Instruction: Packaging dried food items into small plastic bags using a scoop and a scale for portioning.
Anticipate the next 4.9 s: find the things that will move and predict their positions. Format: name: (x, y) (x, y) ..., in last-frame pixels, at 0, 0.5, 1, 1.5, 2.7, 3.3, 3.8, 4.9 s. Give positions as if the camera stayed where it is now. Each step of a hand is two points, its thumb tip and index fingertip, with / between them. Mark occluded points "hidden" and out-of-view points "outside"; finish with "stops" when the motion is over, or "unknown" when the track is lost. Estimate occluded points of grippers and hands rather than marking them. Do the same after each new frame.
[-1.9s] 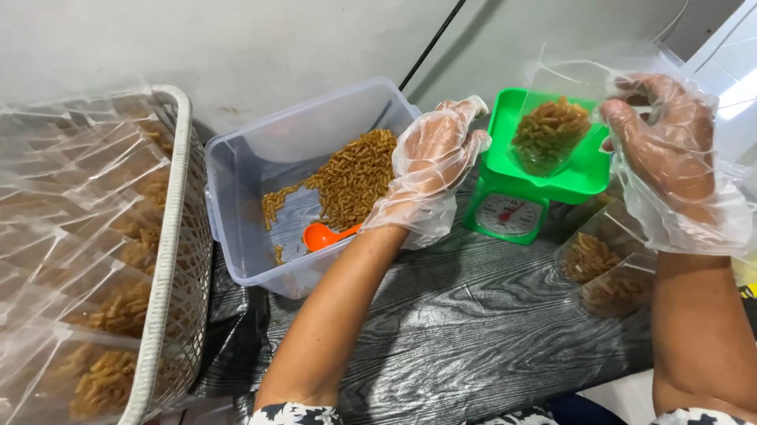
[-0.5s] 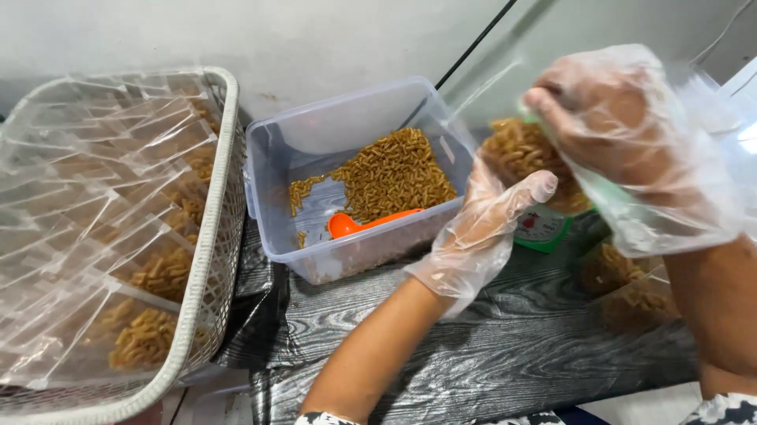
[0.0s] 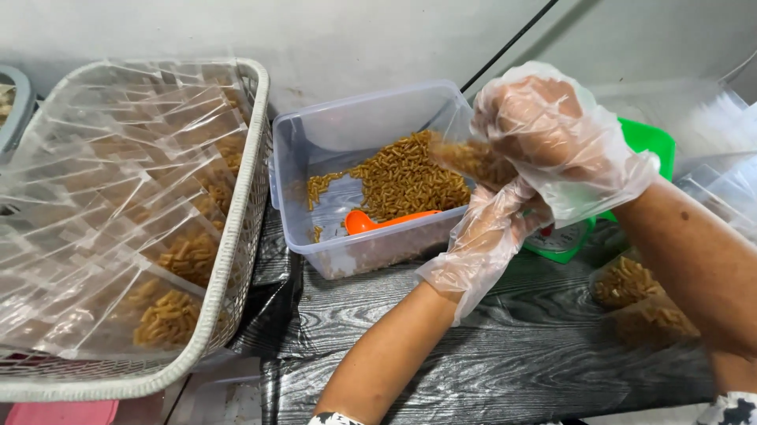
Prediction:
clear bag of brown snacks: (471, 151) (468, 151) (495, 129) (577, 82) (631, 142) (624, 144) (620, 155) (455, 302)
left hand: (534, 180)/(523, 148) (538, 183)/(533, 151) (541, 180)/(483, 115) (588, 137)/(556, 60) (622, 154)/(596, 77) (583, 159)/(563, 80) (623, 150)/(595, 79) (457, 308)/(448, 272)
right hand: (507, 137)/(506, 103) (505, 152)/(497, 129) (522, 86)/(522, 102) (621, 74)/(610, 80) (696, 121)/(707, 106) (698, 106)/(700, 101) (727, 91)/(723, 106) (487, 296)/(485, 296)

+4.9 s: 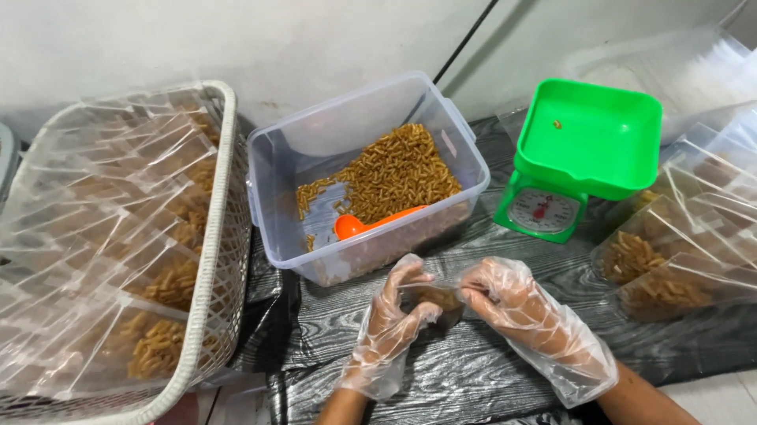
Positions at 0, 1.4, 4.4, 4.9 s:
clear bag of brown snacks: (435, 299) (647, 256) (629, 265) (629, 265)
stack of empty clear bags: hidden hidden outside (440, 269)
left hand: (437, 304)/(428, 269) (601, 299)/(588, 255) (429, 299)/(433, 289) (351, 278)/(373, 272)
right hand: (467, 289)/(464, 289) (673, 331)/(617, 310) outside (562, 272)/(529, 261)

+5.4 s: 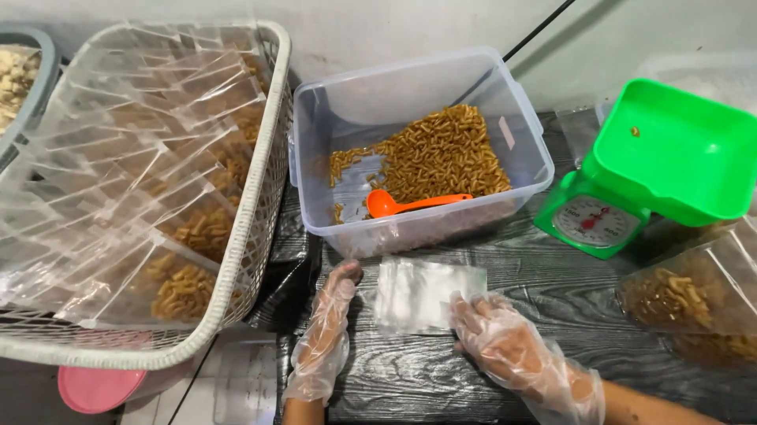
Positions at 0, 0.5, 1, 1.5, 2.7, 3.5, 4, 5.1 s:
orange plastic scoop: (402, 207) (402, 207) (402, 207) (402, 207) (403, 191) (403, 193) (402, 193) (425, 244)
translucent plastic tub of snacks: (416, 153) (416, 153) (416, 153) (416, 153) (416, 153) (416, 153) (416, 153) (434, 198)
stack of empty clear bags: (428, 296) (442, 303) (446, 302) (438, 302) stops
single small clear bag: hidden (406, 290) (408, 320) (404, 314) (357, 160) (356, 158) (361, 171) (375, 252)
left hand: (337, 290)/(361, 264) (364, 349)/(392, 264) (401, 366)/(393, 246) (420, 365)/(410, 243) (377, 167)/(345, 113) (385, 167)/(341, 120) (394, 174)/(356, 133) (395, 241)/(376, 204)
right hand: (459, 338)/(449, 306) (474, 317)/(460, 322) (452, 306)/(449, 307) (420, 324)/(431, 333) (350, 128)/(349, 124) (399, 166)/(403, 163) (440, 186)/(448, 179) (450, 272)/(466, 278)

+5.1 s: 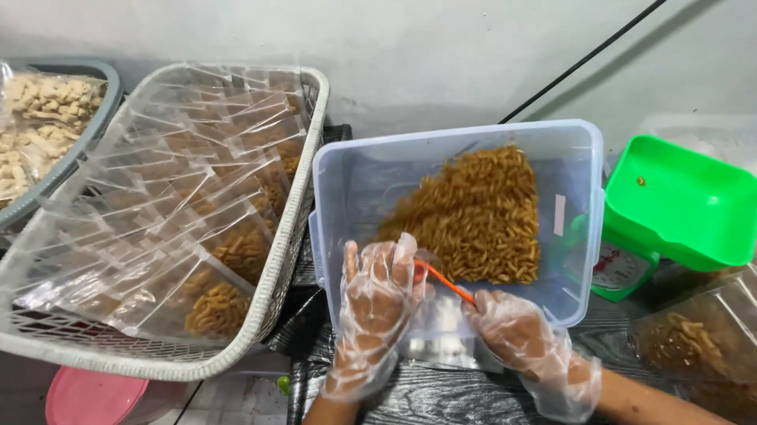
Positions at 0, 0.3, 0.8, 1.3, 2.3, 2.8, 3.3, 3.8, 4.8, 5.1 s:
orange plastic scoop: (440, 276) (424, 236) (419, 204) (434, 215) (463, 200) (456, 209) (476, 191) (457, 208) (481, 183) (454, 200)
translucent plastic tub of snacks: (457, 230) (445, 193) (445, 160) (448, 167) (450, 159) stops
single small clear bag: (402, 277) (384, 233) (379, 192) (380, 211) (402, 228) (423, 278) (421, 279) (425, 281) (406, 246) (413, 236)
left hand: (420, 268)/(406, 233) (405, 238)/(389, 191) (401, 197)/(377, 148) (408, 204)/(378, 161) (447, 247)/(381, 173) (444, 306)/(457, 268) (410, 290)/(450, 261) (420, 296)/(453, 261) (443, 237)/(390, 200) (452, 231)/(400, 195)
right hand: (467, 304)/(481, 311) (448, 276)/(462, 291) (447, 237)/(461, 249) (456, 261)/(455, 235) (494, 175)/(494, 177) (487, 169)/(482, 180) (488, 171)/(503, 166) (484, 174)/(488, 178) (499, 180)/(519, 173) (477, 218)/(482, 208)

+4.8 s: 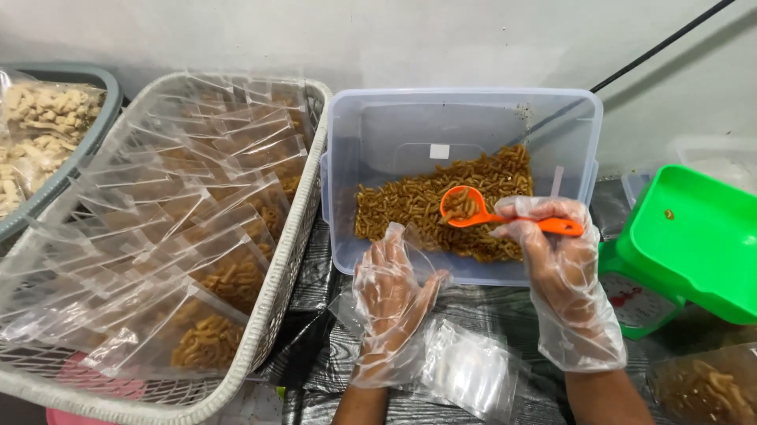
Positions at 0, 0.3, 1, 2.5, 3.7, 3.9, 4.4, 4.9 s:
orange plastic scoop: (491, 217) (460, 237) (501, 220) (502, 220) (512, 230) (490, 239) (518, 231) (506, 218)
single small clear bag: (408, 277) (416, 269) (418, 259) stops
left hand: (448, 270)/(392, 228) (458, 266)/(403, 222) (453, 265)/(406, 220) (456, 275)/(412, 227) (449, 268)/(406, 219) stops
right hand: (511, 219)/(534, 213) (485, 264)/(492, 254) (519, 257)/(518, 248) (516, 199)/(524, 202) (527, 224)/(528, 226) (517, 208)/(525, 203) (530, 203)/(536, 205) (526, 222)/(533, 220)

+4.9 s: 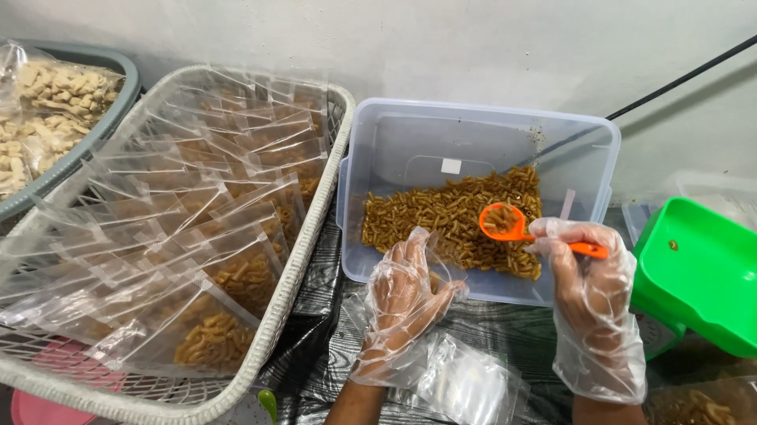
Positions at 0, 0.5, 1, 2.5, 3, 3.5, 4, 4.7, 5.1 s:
orange plastic scoop: (528, 235) (471, 261) (502, 243) (475, 254) (522, 239) (493, 251) (528, 244) (510, 248) (480, 252)
left hand: (466, 282)/(424, 230) (456, 280)/(416, 227) (459, 283)/(423, 235) (459, 280)/(417, 228) (460, 276)/(416, 223) (459, 309)/(425, 230) (456, 289)/(425, 230) (462, 286)/(423, 230) (459, 279)/(419, 224)
right hand: (548, 240)/(556, 239) (494, 327)/(485, 312) (512, 234)/(513, 241) (498, 321)/(497, 303) (542, 249)/(547, 251) (531, 224)/(532, 223) (547, 227)/(552, 228) (534, 278)/(545, 274) (515, 339)/(507, 310)

